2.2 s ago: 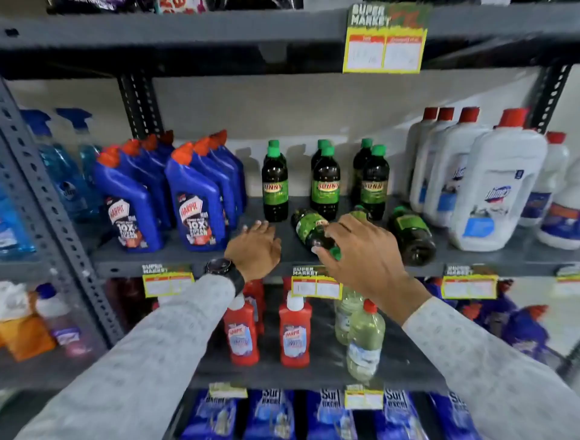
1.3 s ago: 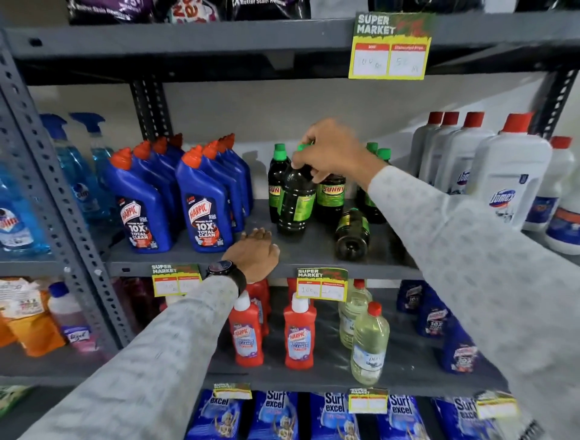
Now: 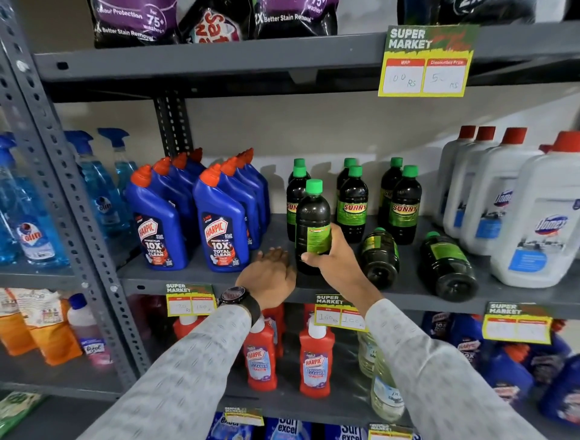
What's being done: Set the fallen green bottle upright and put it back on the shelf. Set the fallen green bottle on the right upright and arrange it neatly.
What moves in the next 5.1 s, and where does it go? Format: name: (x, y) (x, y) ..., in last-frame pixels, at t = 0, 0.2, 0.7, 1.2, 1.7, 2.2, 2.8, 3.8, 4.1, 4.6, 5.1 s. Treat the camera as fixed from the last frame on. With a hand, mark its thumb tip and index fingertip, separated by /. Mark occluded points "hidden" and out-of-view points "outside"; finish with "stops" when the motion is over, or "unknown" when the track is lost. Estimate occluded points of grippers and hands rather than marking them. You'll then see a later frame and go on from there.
dark Sunny bottle with green cap: (379, 257) (379, 257) (379, 257) (379, 257) (379, 257) (379, 260) (379, 262) (376, 231) stops
right hand: (302, 258)/(318, 227) (299, 256)/(320, 228) (301, 257)/(319, 230) (304, 260)/(320, 224) (300, 261)/(324, 227) (331, 207)/(366, 180) (357, 250)/(372, 254) (354, 241)/(384, 227) (364, 252)/(377, 221) (361, 253)/(373, 226) (354, 255)/(372, 233)

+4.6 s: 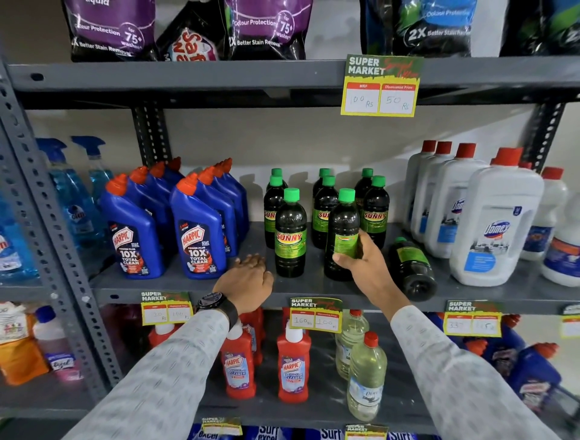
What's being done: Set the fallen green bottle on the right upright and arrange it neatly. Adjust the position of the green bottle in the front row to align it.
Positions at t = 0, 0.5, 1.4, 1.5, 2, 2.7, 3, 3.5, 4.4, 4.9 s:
dark Sunny bottle with green cap: (412, 269) (412, 269) (412, 269) (412, 269) (411, 272) (400, 214) (391, 236) stops
left hand: (267, 271)/(262, 256) (266, 271)/(261, 256) (267, 271)/(261, 256) (268, 267)/(262, 253) (274, 269)/(266, 256) (274, 269)/(268, 257) (274, 269)/(269, 257) (273, 269)/(270, 257) (274, 269)/(271, 261) (304, 259)/(281, 231)
right hand: (334, 258)/(344, 232) (327, 259)/(344, 239) (323, 262)/(351, 242) (322, 259)/(349, 238) (394, 255)/(417, 251) (379, 219)/(406, 221) (372, 245)/(401, 241) (375, 262)/(390, 240) (369, 259)/(405, 235) (330, 264)/(360, 240)

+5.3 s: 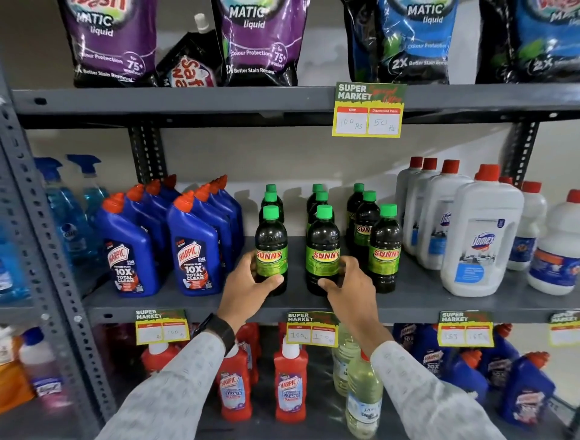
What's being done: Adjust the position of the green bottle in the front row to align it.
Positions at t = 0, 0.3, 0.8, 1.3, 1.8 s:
left hand: (281, 278)/(263, 250) (281, 284)/(260, 251) (277, 272)/(254, 249) (336, 280)/(308, 244) (341, 283)/(313, 246)
right hand: (321, 280)/(338, 262) (316, 278)/(338, 255) (325, 277)/(350, 246) (374, 276)/(397, 255) (379, 281)/(400, 256)

